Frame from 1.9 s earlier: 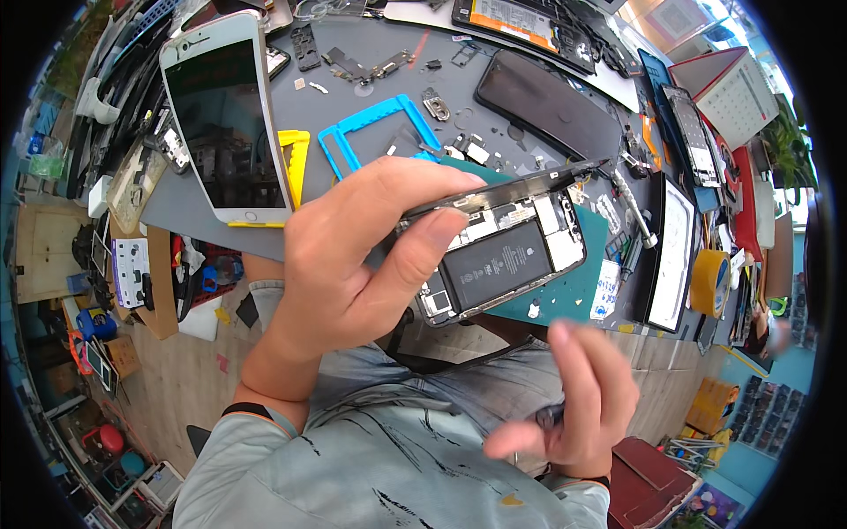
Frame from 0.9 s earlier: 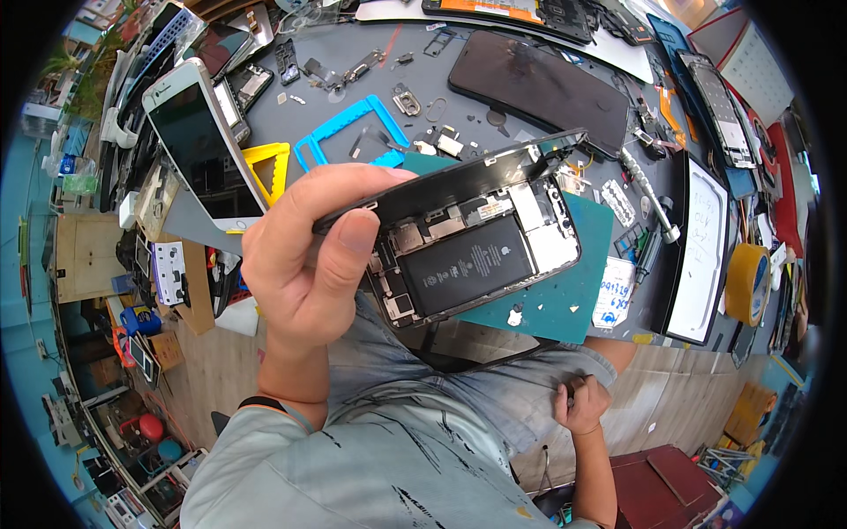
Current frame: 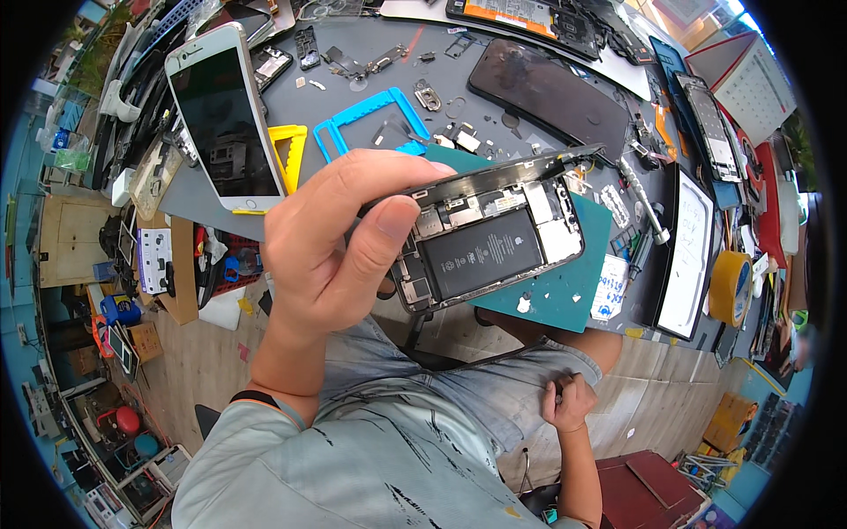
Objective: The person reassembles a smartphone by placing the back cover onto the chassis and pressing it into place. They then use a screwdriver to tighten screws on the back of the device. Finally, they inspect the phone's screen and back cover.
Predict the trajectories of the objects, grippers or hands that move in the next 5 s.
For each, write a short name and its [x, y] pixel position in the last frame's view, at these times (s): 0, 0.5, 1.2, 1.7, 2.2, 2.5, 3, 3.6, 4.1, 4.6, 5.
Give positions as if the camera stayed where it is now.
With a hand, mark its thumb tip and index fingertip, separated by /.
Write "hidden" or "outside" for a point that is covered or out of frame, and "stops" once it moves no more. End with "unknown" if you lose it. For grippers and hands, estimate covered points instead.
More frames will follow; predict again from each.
black smartphone: [483, 243] [489, 252] [511, 242] [524, 233] [527, 235] [525, 233] [500, 244] [482, 247] stops
left hand: [404, 200]/[423, 169] [422, 246]/[443, 187] [478, 283]/[542, 192] [510, 260]/[585, 155] [511, 260]/[588, 148] [511, 263]/[584, 145] [458, 280]/[512, 147] [383, 318]/[416, 282] [382, 330]/[406, 281] [382, 341]/[404, 279] [386, 344]/[403, 277]

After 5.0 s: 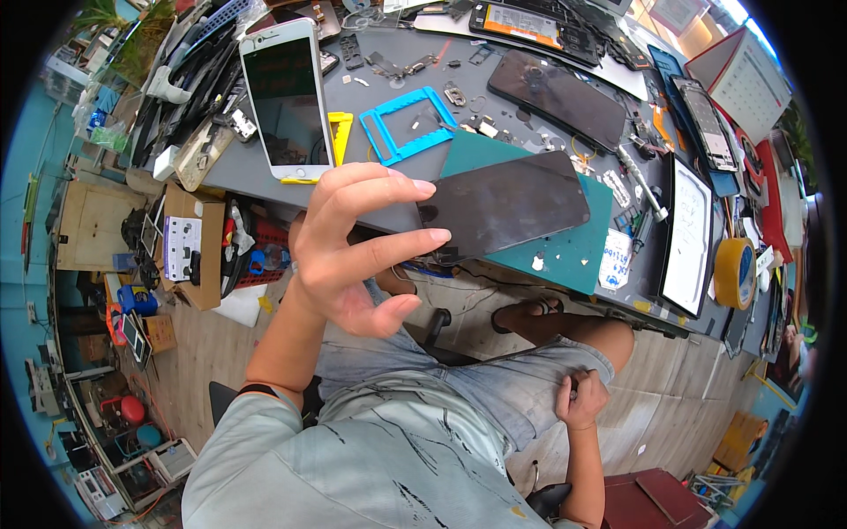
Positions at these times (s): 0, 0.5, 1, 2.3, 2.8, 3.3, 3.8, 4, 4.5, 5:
black smartphone: [502, 205] [504, 203] [503, 201] [558, 194] [562, 190] [478, 164] [509, 118] [514, 121] [519, 173] [463, 239]
dark gray screwdriver: [573, 389] [573, 388] [573, 389] [626, 377] [633, 262] [618, 158] hidden hidden hidden hidden
left hand: [415, 297]/[434, 232] [454, 263]/[472, 167] [449, 257]/[461, 155] [556, 229]/[590, 132] [560, 221]/[601, 130] [548, 131]/[525, 87] [536, 41]/[503, 28] [542, 42]/[502, 28] [397, 50]/[564, 69] [310, 163]/[500, 128]
right hand: [569, 378]/[575, 375] [569, 378]/[575, 377] [567, 378]/[575, 376] [593, 364]/[613, 356] [630, 216]/[640, 164] [624, 185]/[629, 149] [469, 228]/[572, 151] [487, 205]/[585, 145] [484, 258]/[595, 195] [435, 318]/[533, 256]

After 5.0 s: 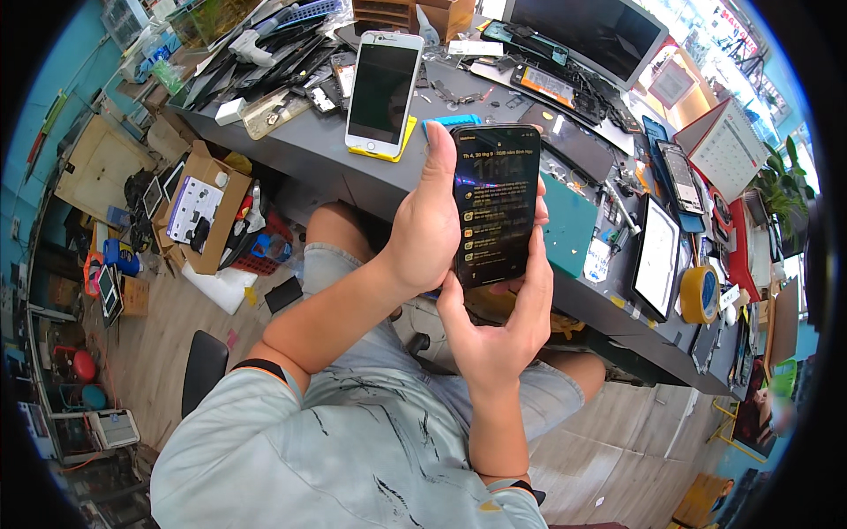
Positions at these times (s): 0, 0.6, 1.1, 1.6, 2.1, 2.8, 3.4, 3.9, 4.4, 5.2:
black smartphone: [496, 204] [492, 213] [488, 218] [494, 231] [494, 231] [494, 231] [492, 240] [490, 252] [495, 252] [460, 267]
left hand: [421, 119]/[529, 140] [406, 137]/[520, 145] [494, 187]/[520, 150] [505, 240]/[521, 166] [499, 242]/[521, 177] [499, 233]/[519, 172] [489, 210]/[514, 187] [473, 183]/[526, 202] [513, 235]/[530, 222] [495, 296]/[514, 276]
right hand: [455, 279]/[540, 227] [452, 291]/[537, 240] [452, 293]/[534, 246] [450, 300]/[526, 261] [444, 304]/[498, 257] [446, 305]/[497, 258] [456, 309]/[507, 261] [441, 313]/[507, 261] [445, 314]/[514, 258] [484, 319]/[512, 292]

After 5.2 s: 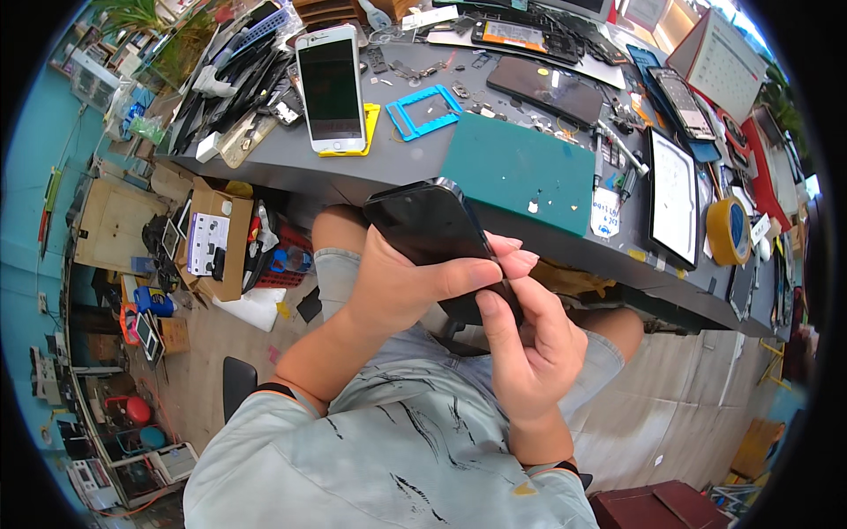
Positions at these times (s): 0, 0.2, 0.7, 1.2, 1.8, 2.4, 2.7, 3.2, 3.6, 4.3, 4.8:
black smartphone: [441, 249] [432, 255] [431, 246] [504, 216] [515, 216] [482, 178] [495, 87] [484, 96] stops
left hand: [481, 274]/[502, 247] [470, 275]/[495, 248] [473, 266]/[494, 243] [498, 234]/[524, 215] [502, 232]/[524, 220] [463, 131]/[523, 133] [463, 45]/[521, 60] [448, 59]/[508, 69] [445, 60]/[502, 67] stops
right hand: [479, 299]/[504, 265] [478, 308]/[495, 272] [479, 301]/[494, 270] [506, 275]/[512, 239] [491, 282]/[508, 235] [520, 247]/[494, 223] [669, 204]/[670, 193] [675, 218]/[674, 205] [672, 212]/[673, 202] [679, 215]/[675, 205] [674, 208]/[675, 201]

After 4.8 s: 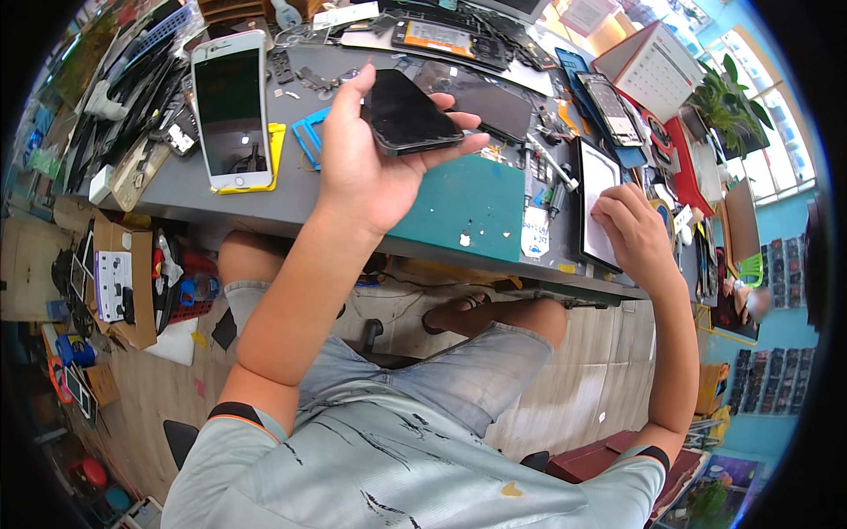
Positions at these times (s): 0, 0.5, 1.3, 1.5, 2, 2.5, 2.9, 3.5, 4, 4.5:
left hand: [363, 72]/[426, 85] [372, 71]/[428, 87] [384, 76]/[442, 94] [384, 77]/[441, 93] [388, 78]/[442, 93] [393, 76]/[444, 94] [392, 76]/[447, 92] [397, 78]/[442, 89] stops
right hand: [601, 216]/[603, 209] [611, 208]/[617, 204] [478, 167]/[476, 169] [463, 161]/[464, 163] [461, 162]/[463, 166] [455, 164]/[463, 168] [445, 163]/[461, 166] [444, 168]/[462, 170] [445, 175]/[465, 175] [445, 178]/[465, 178]

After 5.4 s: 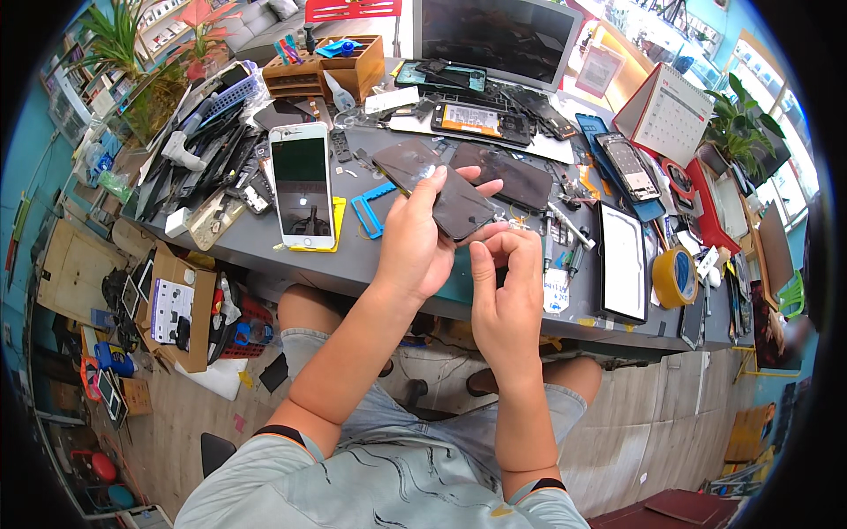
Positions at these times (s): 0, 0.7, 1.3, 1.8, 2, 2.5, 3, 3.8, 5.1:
silver screwdriver: [570, 225] [570, 225] [570, 225] [570, 225] [570, 225] [570, 225] [570, 225] [560, 213] [528, 264]
left hand: [436, 169]/[463, 169] [437, 169]/[459, 168] [437, 169]/[469, 169] [436, 169]/[457, 164] [437, 168]/[457, 164] [435, 169]/[458, 164] [436, 168]/[460, 167] [438, 168]/[466, 169] [453, 181]/[463, 170]
right hand: [474, 249]/[490, 248] [471, 250]/[490, 250] [473, 251]/[489, 250] [471, 251]/[488, 249] [470, 251]/[489, 249] [471, 251]/[489, 249] [496, 242]/[509, 240] [571, 225]/[576, 218] [537, 277]/[545, 270]

